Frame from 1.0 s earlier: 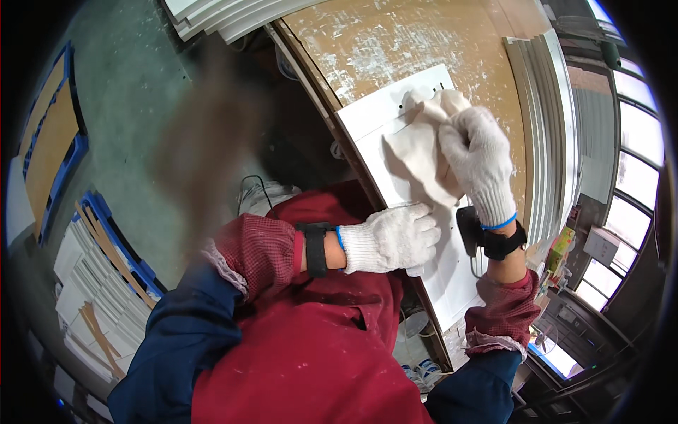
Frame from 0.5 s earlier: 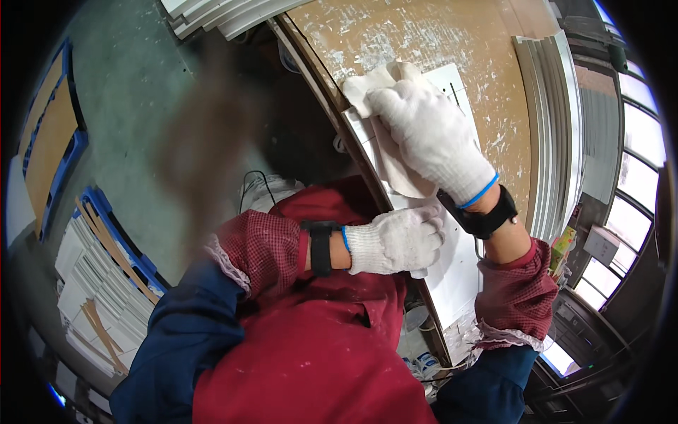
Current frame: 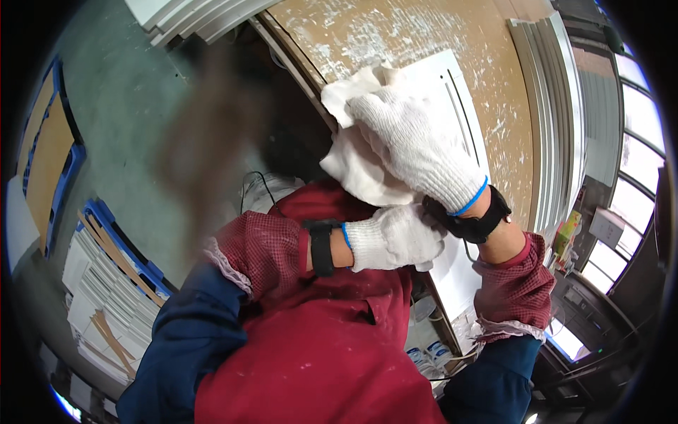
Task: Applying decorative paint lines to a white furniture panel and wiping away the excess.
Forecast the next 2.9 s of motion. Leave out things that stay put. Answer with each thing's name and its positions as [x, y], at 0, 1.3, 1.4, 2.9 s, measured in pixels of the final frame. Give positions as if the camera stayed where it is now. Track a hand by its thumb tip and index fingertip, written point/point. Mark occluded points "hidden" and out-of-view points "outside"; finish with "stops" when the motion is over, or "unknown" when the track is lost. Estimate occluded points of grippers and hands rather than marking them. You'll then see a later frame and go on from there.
cream wiping cloth: [360, 138] [415, 98] [405, 103] [431, 113]
right hand: [369, 124]/[360, 112] [403, 76]/[395, 74] [398, 79]/[390, 73] [406, 110]/[406, 92]

